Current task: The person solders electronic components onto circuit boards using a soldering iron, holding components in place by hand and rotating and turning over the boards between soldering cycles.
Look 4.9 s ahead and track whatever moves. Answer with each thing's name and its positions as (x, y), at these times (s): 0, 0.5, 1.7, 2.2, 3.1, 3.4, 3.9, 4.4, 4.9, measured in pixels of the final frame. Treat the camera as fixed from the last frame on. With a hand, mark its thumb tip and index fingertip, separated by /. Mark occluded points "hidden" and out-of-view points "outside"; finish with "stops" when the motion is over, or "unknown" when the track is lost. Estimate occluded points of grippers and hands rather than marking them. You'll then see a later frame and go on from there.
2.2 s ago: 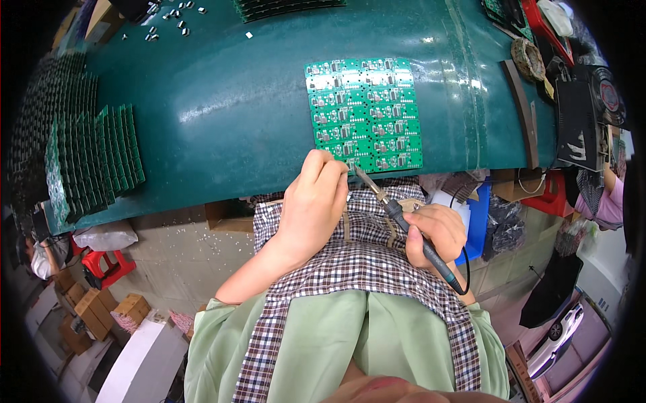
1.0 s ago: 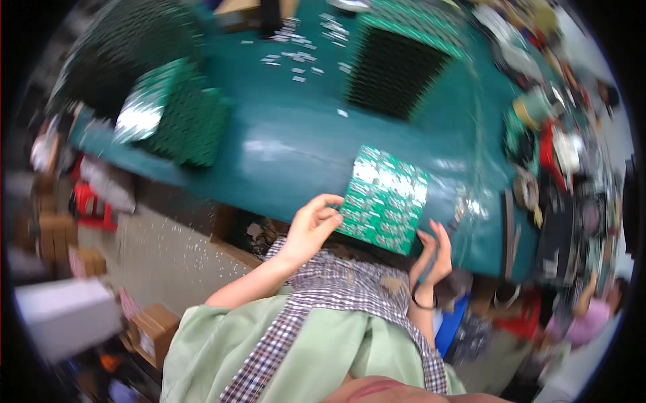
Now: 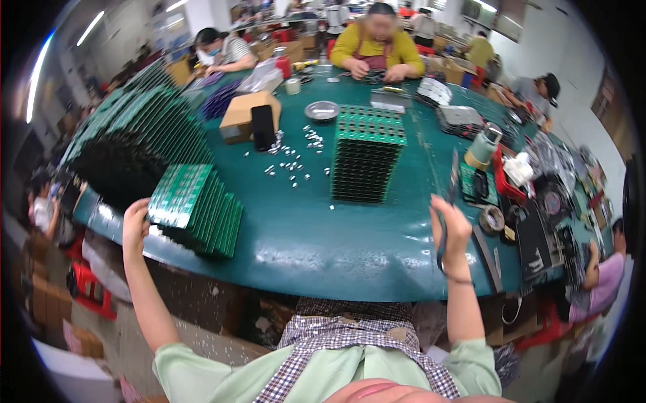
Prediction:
soldering iron: (451, 196) (377, 122) (496, 284) (428, 262) (432, 257) (431, 260) stops
green circuit board panel: (370, 124) (370, 124) (431, 290) (383, 277) (388, 272) (385, 276) stops
left hand: (145, 208)/(151, 200) (130, 214)/(134, 208) (360, 286)/(366, 266) (339, 282)/(350, 269) (342, 281)/(359, 262) (341, 283)/(354, 267) (377, 315)/(380, 302) (337, 284)/(345, 270) (349, 270)/(363, 255)
right hand: (435, 207)/(435, 200) (384, 147)/(379, 142) (469, 301)/(468, 295) (412, 277)/(417, 272) (416, 272)/(418, 268) (414, 275)/(417, 271) stops

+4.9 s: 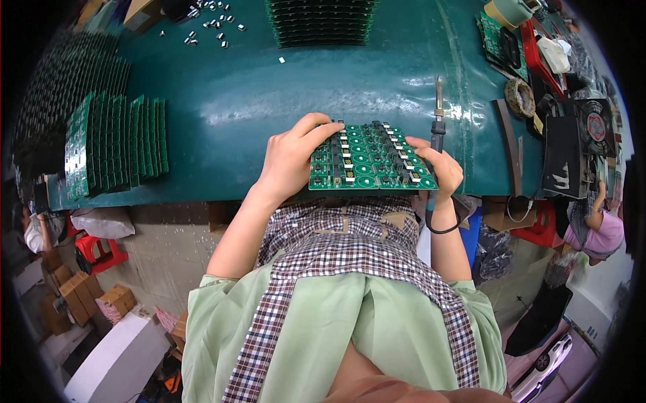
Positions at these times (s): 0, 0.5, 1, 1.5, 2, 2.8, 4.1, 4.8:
soldering iron: (437, 135) (436, 132) (434, 131) (437, 134) (437, 136) (436, 127) (438, 140) (421, 153)
green circuit board panel: (369, 157) (366, 154) (364, 152) (366, 156) (368, 158) (370, 148) (359, 144) (359, 144)
left hand: (323, 147)/(340, 126) (317, 146)/(334, 124) (324, 144)/(332, 126) (306, 151)/(319, 129) (307, 162)/(308, 154) (303, 146)/(308, 141) (357, 120)/(355, 111) (367, 123)/(368, 117)
right hand: (413, 152)/(420, 147) (411, 149)/(419, 144) (410, 149)/(417, 144) (411, 152)/(418, 147) (413, 152)/(420, 149) (417, 147)/(420, 141) (450, 162)/(442, 142) (427, 155)/(428, 150)

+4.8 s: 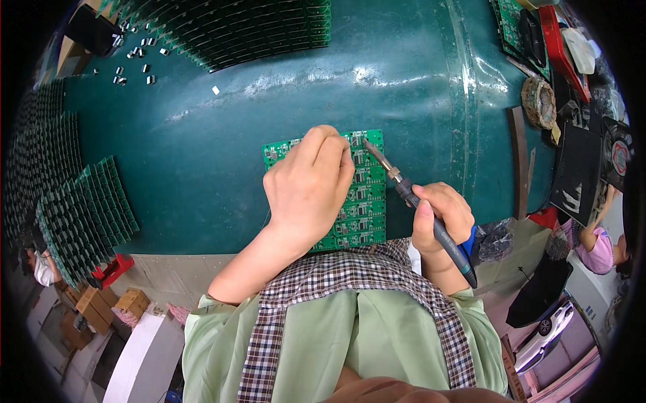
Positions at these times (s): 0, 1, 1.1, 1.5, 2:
soldering iron: (408, 193) (403, 194) (402, 193) (415, 204) (406, 206)
thin solder wire: (354, 142) (355, 142) (355, 142) (350, 154) (358, 159)
left hand: (340, 152)/(340, 148) (346, 152)/(340, 148) (346, 152)/(341, 149) (338, 159)/(335, 151) (344, 169)/(345, 159)
right hand: (415, 196)/(418, 188) (409, 197)/(414, 189) (408, 198)/(413, 190) (420, 210)/(423, 200) (414, 212)/(415, 203)

